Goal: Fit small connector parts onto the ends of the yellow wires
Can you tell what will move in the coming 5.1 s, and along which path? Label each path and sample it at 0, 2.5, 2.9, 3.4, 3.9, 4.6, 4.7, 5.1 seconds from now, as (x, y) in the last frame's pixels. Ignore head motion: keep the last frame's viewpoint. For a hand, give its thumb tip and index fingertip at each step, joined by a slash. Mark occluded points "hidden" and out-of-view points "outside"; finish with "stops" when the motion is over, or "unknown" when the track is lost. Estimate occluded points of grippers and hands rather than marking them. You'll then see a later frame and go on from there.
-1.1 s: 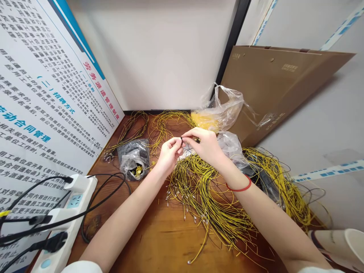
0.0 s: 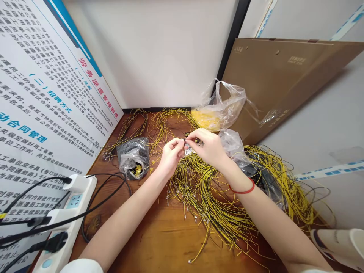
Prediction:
small black and yellow connector: (184, 141) hidden (174, 146) (176, 146) (176, 149) stops
right hand: (187, 140)/(187, 143) (161, 150)/(157, 148) (176, 148)/(176, 145) (177, 148)/(177, 147) (176, 150)/(177, 149) stops

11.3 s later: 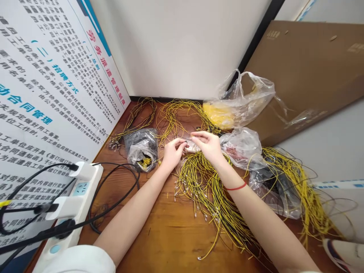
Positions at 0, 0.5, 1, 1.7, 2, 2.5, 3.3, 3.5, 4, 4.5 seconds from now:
right hand: (189, 138)/(189, 135) (189, 144)/(189, 141) (187, 145)/(188, 143) (187, 146)/(186, 145) (188, 145)/(186, 145) (188, 146)/(186, 147) (189, 145)/(188, 147) (188, 145)/(187, 147) (188, 145)/(187, 147) (188, 144)/(188, 144)

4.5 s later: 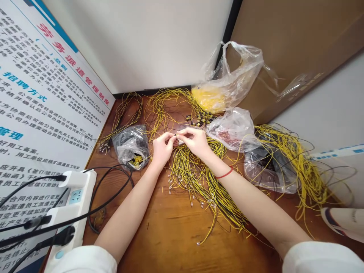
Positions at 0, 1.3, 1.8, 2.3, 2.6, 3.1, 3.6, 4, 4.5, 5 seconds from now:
small black and yellow connector: (176, 135) (175, 132) (177, 134) (177, 134) (178, 133) (179, 134) (179, 134) (177, 135) (174, 133) (172, 128)
left hand: (176, 137)/(177, 140) (179, 134)/(179, 128) (180, 135)/(180, 130) (183, 138)/(182, 132) (182, 137)/(180, 128) (178, 135)/(181, 133) (178, 136)/(179, 135) (180, 137)/(179, 133) (178, 136)/(174, 132) (174, 122)/(172, 127)

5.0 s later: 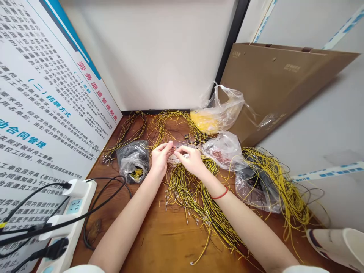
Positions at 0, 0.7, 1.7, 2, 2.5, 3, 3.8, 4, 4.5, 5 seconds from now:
small black and yellow connector: (172, 146) (182, 157) stops
thin yellow and black wire: (179, 150) (220, 171) (202, 155) (181, 151) stops
left hand: (174, 142)/(172, 145) (186, 158)/(181, 156) (187, 158)/(181, 156) (186, 157)/(182, 155) (185, 157)/(180, 156) (183, 158)/(181, 157) (183, 159)/(181, 156) (183, 159)/(181, 157) (183, 159)/(181, 158) (185, 160)/(184, 156)
right hand: (175, 153)/(175, 157) (259, 185)/(256, 188) (222, 159)/(225, 156) (183, 154)/(182, 153) (181, 157)/(181, 156) (180, 158)/(181, 157) (182, 156)/(182, 155) stops

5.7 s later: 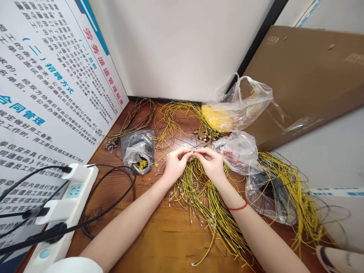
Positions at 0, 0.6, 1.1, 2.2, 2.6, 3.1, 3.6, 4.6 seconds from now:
thin yellow and black wire: (191, 147) (192, 146) (192, 146) (194, 145) (193, 146) (194, 146) (192, 147) (235, 170)
left hand: (193, 153)/(194, 153) (193, 153)/(194, 151) (193, 153)/(194, 151) (195, 153)/(194, 151) (195, 154)/(194, 153) (195, 153)/(193, 151) (194, 153)/(193, 152) (190, 150)/(191, 145)
right hand: (194, 153)/(193, 153) (194, 153)/(195, 151) (194, 154)/(195, 152) (195, 153)/(197, 150) (194, 153)/(195, 151) (195, 153)/(196, 151) (194, 154)/(194, 152) (286, 191)/(285, 194)

